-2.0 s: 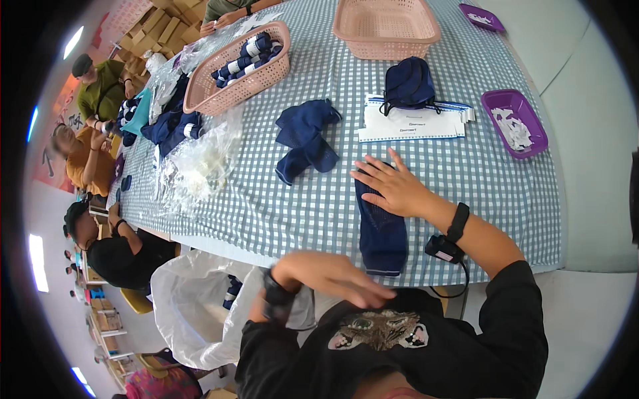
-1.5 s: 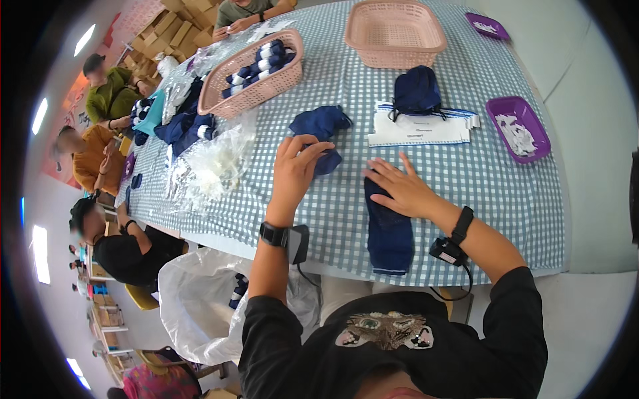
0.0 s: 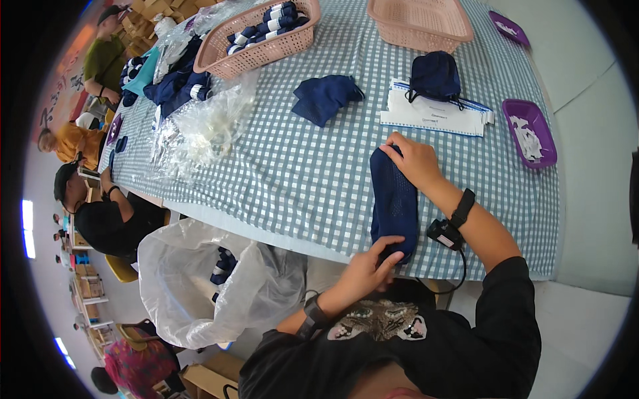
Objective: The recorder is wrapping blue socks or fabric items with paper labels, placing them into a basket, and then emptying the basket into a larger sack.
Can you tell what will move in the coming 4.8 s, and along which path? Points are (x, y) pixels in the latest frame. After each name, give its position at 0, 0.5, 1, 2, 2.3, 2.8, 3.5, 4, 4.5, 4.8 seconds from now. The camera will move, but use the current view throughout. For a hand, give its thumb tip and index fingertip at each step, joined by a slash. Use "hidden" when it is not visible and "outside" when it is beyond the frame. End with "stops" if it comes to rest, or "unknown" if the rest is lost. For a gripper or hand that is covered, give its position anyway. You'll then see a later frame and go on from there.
navy blue sock: (394, 201) (394, 201) (391, 196) (389, 190) (391, 180) (390, 174) (386, 163) (388, 151) (392, 154) (386, 156)
left hand: (398, 256)/(395, 237) (384, 266)/(392, 252) (381, 258)/(387, 244) (382, 239)/(388, 224) (380, 212)/(381, 200) (381, 208)/(383, 193) (379, 187)/(380, 170) (384, 171)/(390, 158) (378, 164)/(380, 147) (377, 174)/(383, 157)
right hand: (383, 149)/(392, 146) (389, 147)/(397, 137) (399, 266)/(400, 245) (400, 236)/(406, 223) (400, 209)/(406, 200) (399, 207)/(403, 192) (396, 185)/(402, 166) (399, 163)/(405, 154) (398, 165)/(402, 150) (397, 172)/(399, 161)

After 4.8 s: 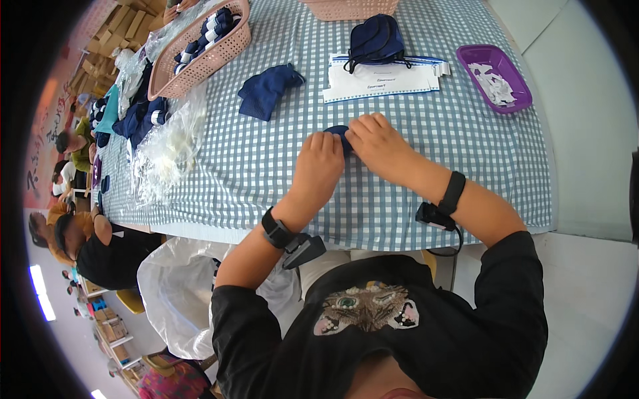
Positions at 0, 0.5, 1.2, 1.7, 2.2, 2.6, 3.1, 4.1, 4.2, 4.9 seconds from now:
navy blue sock: (340, 135) (337, 195) (359, 204) (359, 197) (362, 212) (363, 208) (364, 212) (421, 159) (427, 152) (496, 191)
navy eye mask: (376, 40) (376, 40) (376, 40) (376, 40) (376, 40) (376, 40) (376, 40) (376, 40) (376, 40) (389, 184)
left hand: (334, 155)/(335, 137) (353, 201)/(339, 185) (355, 218)/(349, 209) (352, 211)/(346, 204) (374, 227)/(359, 215) (358, 215)/(353, 215) (346, 205)/(350, 202) (398, 145)/(391, 134) (391, 122)/(385, 114) (340, 148)/(347, 143)
right hand: (355, 148)/(354, 137) (365, 219)/(363, 157) (362, 222)/(363, 193) (363, 222)/(374, 201) (373, 207)/(386, 201) (358, 206)/(368, 185) (373, 196)/(375, 198) (427, 151)/(421, 147) (436, 148)/(430, 145) (512, 172)/(499, 167)

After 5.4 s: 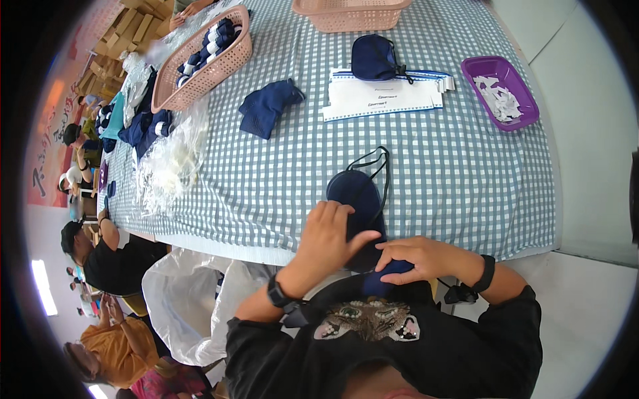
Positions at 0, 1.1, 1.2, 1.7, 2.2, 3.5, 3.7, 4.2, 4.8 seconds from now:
navy blue sock: (387, 276) (384, 258) (378, 264) (334, 170) (334, 168) (347, 249) (347, 248) (345, 241) hidden
navy eye mask: (359, 211) (351, 212) (355, 211) (358, 214) (360, 214) (358, 207) (358, 207) (356, 202) (356, 194)
left hand: (366, 230)/(350, 207) (345, 269)/(351, 270) (350, 241)/(357, 238) (359, 282)/(377, 281) (366, 300)/(384, 287) (358, 231)/(353, 227) (358, 230)/(350, 224) (338, 228)/(337, 219) (344, 224)/(347, 204)
right hand: (387, 283)/(381, 268) (374, 272)/(371, 259) (381, 266)/(378, 254) (335, 159)/(336, 162) (337, 159)/(334, 161) (374, 261)/(365, 247) (373, 258)/(363, 242) (363, 253)/(357, 235) (367, 233)/(359, 213)

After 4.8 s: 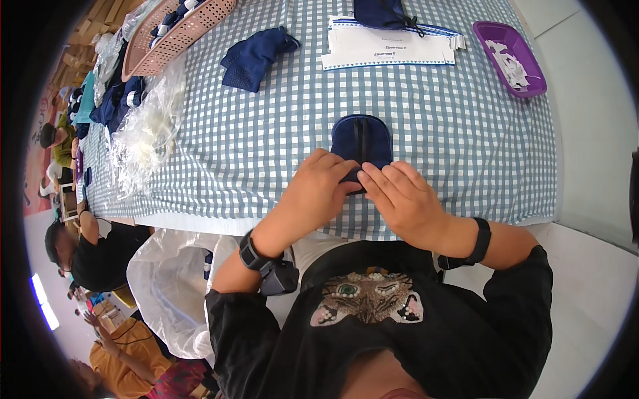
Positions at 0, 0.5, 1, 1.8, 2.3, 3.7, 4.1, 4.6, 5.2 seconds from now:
navy eye mask: (360, 152) (360, 144) (359, 139) (340, 133) (377, 212) (472, 167) (484, 172) (426, 216) (392, 112)
white paper label with blue trim: (387, 54) (387, 54) (387, 54) (387, 54) (387, 54) (390, 52) (382, 56) (407, 171) (395, 164)
left hand: (349, 186)/(353, 163) (350, 185)/(357, 158) (347, 159)/(354, 135) (356, 151)/(359, 116) (376, 241)/(347, 208) (387, 61)/(388, 53) (388, 62)/(384, 65) (384, 214)/(375, 203) (395, 132)/(381, 97)
right hand: (378, 195)/(369, 173) (376, 180)/(367, 154) (372, 152)/(367, 133) (395, 133)/(384, 111) (385, 234)/(394, 213) (491, 152)/(488, 160) (506, 155)/(498, 163) (449, 192)/(447, 186) (406, 98)/(407, 103)

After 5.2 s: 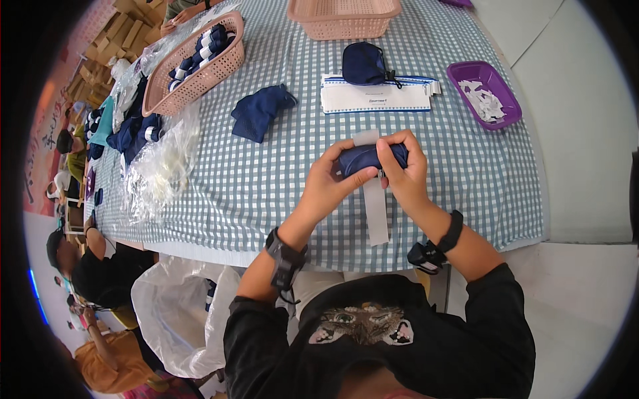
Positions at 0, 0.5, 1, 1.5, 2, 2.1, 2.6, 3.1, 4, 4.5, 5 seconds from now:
navy eye mask: (369, 160) (365, 158) (366, 163) (364, 167) (364, 171) (363, 171) (376, 155) (368, 162) (354, 170) (362, 169) (373, 165)
white paper label with blue trim: (374, 204) (378, 187) (375, 192) (376, 194) (385, 194) (383, 194) (384, 185) (375, 188) (358, 148) (362, 152) (369, 151)
left hand: (372, 176)/(361, 147) (366, 167)/(358, 146) (362, 165)/(359, 149) (360, 169)/(360, 153) (376, 182)/(371, 168) (377, 184)/(371, 171) (358, 177)/(357, 147) (365, 194)/(370, 195) (361, 178)/(341, 148) (365, 190)/(338, 153) (385, 208)/(356, 147)
right hand: (379, 147)/(382, 151) (377, 142)/(375, 146) (380, 143)/(373, 147) (377, 144)/(365, 143) (381, 140)/(368, 142) (379, 139)/(366, 141) (384, 139)/(379, 141) (362, 161)/(370, 155) (368, 162)/(362, 163) (363, 180)/(363, 152) (367, 173)/(366, 158)

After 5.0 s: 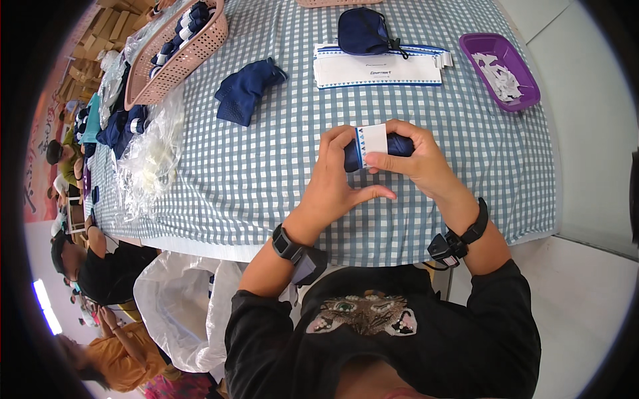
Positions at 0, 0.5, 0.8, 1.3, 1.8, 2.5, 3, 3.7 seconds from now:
navy eye mask: (376, 149) (377, 155) (369, 155) (368, 149) (372, 139) (370, 145) (377, 132) (359, 156)
white paper label with blue trim: (371, 143) (376, 150) (365, 151) (361, 149) (370, 141) (364, 147) (377, 131) (358, 156)
small white adhesive backing strip: hidden hidden hidden hidden (371, 163) (365, 163) (312, 137) (399, 103)
left hand: (390, 198)/(357, 128) (370, 173)/(361, 149) (370, 171)/(356, 146) (363, 166)/(353, 158) (362, 175)/(365, 155) (353, 167)/(345, 157) (302, 131)/(312, 132) (390, 94)/(398, 81)
right hand: (370, 159)/(368, 140) (369, 161)/(370, 145) (363, 173)/(368, 150) (362, 172)/(356, 146) (376, 162)/(363, 137) (373, 165)/(360, 140) (374, 148)/(374, 122) (358, 173)/(348, 147)

